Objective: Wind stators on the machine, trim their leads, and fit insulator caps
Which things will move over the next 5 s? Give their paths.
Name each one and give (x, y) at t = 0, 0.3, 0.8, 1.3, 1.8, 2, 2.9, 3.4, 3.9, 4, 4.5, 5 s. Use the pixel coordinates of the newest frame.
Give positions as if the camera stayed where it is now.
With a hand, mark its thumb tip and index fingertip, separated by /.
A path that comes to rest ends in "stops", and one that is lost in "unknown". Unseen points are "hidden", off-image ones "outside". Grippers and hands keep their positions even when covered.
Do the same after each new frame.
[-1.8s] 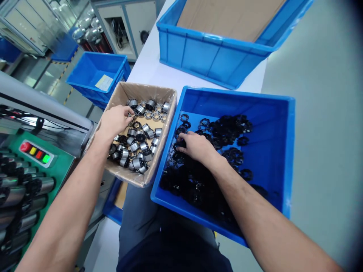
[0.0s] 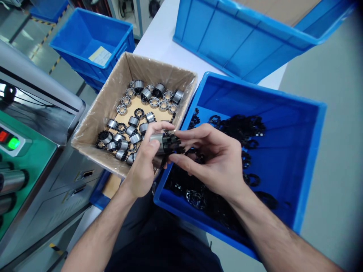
silver stator core: (157, 143) (158, 144) (145, 145) (161, 142) (163, 146) (147, 140) hidden hidden hidden hidden hidden hidden
silver stator core: (158, 161) (159, 162) (151, 159) (160, 162) hidden hidden (149, 146) (157, 144) (160, 147) (160, 148) (159, 150) (161, 160)
black insulator cap: (171, 143) (169, 144) (140, 137) (148, 142) (155, 146) (141, 140) hidden hidden hidden hidden hidden hidden
black insulator cap: (194, 155) (194, 156) (186, 140) (169, 143) (172, 146) (155, 142) hidden hidden hidden hidden hidden hidden
black insulator cap: hidden hidden hidden hidden hidden hidden (214, 126) (165, 144) (166, 146) (167, 147) (164, 151) (162, 153)
black insulator cap: hidden hidden hidden hidden hidden hidden hidden (195, 157) (192, 155) (191, 156) (190, 159) (180, 155)
left hand: (160, 135)/(169, 131) (161, 133)/(172, 133) (145, 119)/(151, 138) (158, 126)/(168, 140) (178, 143)/(176, 141) (163, 146)/(158, 136) (146, 121)/(157, 142) (151, 132)/(164, 136) (157, 136)/(166, 139) (159, 137)/(167, 139) (160, 144)/(169, 139) (192, 166)/(177, 163)
right hand: (160, 164)/(174, 141) (164, 160)/(172, 144) (176, 160)/(182, 134) (162, 164)/(170, 143) (172, 157)/(177, 142) (203, 123)/(205, 116) (204, 132)/(203, 123) (164, 159)/(165, 140) (157, 163)/(167, 140) (157, 166)/(167, 143) (154, 171)/(163, 151) (194, 169)/(170, 146)

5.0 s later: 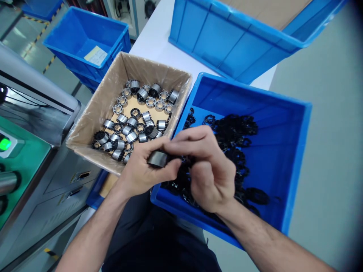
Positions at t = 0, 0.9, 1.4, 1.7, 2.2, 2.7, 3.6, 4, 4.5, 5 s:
silver stator core: (158, 159) (155, 147) (155, 146) (157, 151) hidden hidden hidden hidden hidden hidden
silver stator core: hidden hidden hidden hidden hidden hidden (155, 152) (148, 148) (159, 150) (163, 151)
black insulator cap: (176, 154) (162, 147) (161, 147) (161, 152) hidden hidden hidden hidden hidden hidden
black insulator cap: hidden hidden hidden hidden hidden (188, 127) (176, 140) (180, 140) (167, 151) (169, 152)
left hand: (187, 164)/(174, 162) (148, 134)/(159, 140) (150, 133)/(160, 141) (154, 138)/(165, 145) (120, 108)/(120, 104) (115, 103)/(117, 100) (182, 150)/(169, 144) (172, 145)/(163, 145) (160, 137)/(167, 130) (166, 138)/(174, 136)
right hand: (189, 166)/(166, 145) (158, 161)/(161, 138) (164, 160)/(161, 144) (159, 162)/(155, 151) (182, 140)/(182, 126) (181, 134)/(181, 128) (173, 147)/(180, 145) (180, 137)/(170, 132) (172, 144)/(170, 149) (172, 146)/(170, 147)

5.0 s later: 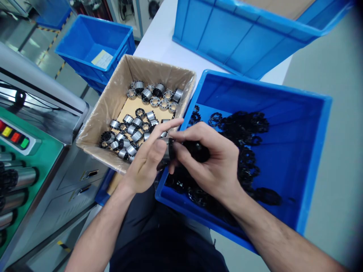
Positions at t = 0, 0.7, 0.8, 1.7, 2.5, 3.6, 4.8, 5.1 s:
silver stator core: (165, 149) (151, 148) (154, 132) (163, 142) (131, 143) hidden hidden hidden
silver stator core: hidden hidden (152, 151) (160, 159) hidden (161, 141) (151, 144) (159, 141)
black insulator cap: (171, 150) (152, 141) hidden hidden (124, 142) hidden hidden hidden
black insulator cap: hidden (179, 142) (177, 139) (171, 142) hidden hidden hidden hidden
black insulator cap: hidden hidden hidden hidden (205, 138) (169, 141) (154, 140) (151, 140)
left hand: (167, 136)/(177, 134) (177, 149)/(168, 135) (157, 127)/(160, 113) (158, 131)/(173, 137) (141, 145)/(133, 130) (152, 127)/(169, 135) (144, 116)/(159, 124) (160, 125)/(172, 134)
right hand: (174, 144)/(172, 144) (175, 151)/(177, 142) (171, 157)/(183, 144) (161, 155)/(170, 137) (189, 131)/(181, 125) (165, 161)/(171, 148) (174, 154)/(175, 123) (167, 158)/(178, 130)

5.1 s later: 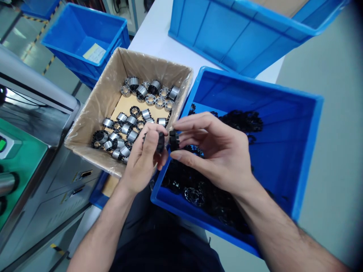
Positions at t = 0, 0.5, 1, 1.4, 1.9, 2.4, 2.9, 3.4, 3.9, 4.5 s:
silver stator core: (154, 142) (162, 144) (129, 149) hidden hidden hidden hidden hidden hidden hidden
left hand: (155, 125)/(168, 134) (158, 131)/(171, 136) (141, 150)/(135, 141) (103, 135)/(109, 125) (104, 135)/(108, 124) (108, 136)/(109, 127) (93, 189)/(103, 187) outside/(75, 241) outside outside
right hand: (163, 160)/(175, 131) (160, 158)/(169, 142) (170, 136)/(168, 125) (154, 105)/(158, 96) (133, 103)/(141, 95) (131, 100)/(133, 87) (126, 101)/(133, 93) (103, 133)/(109, 123) (128, 201)/(130, 183) outside

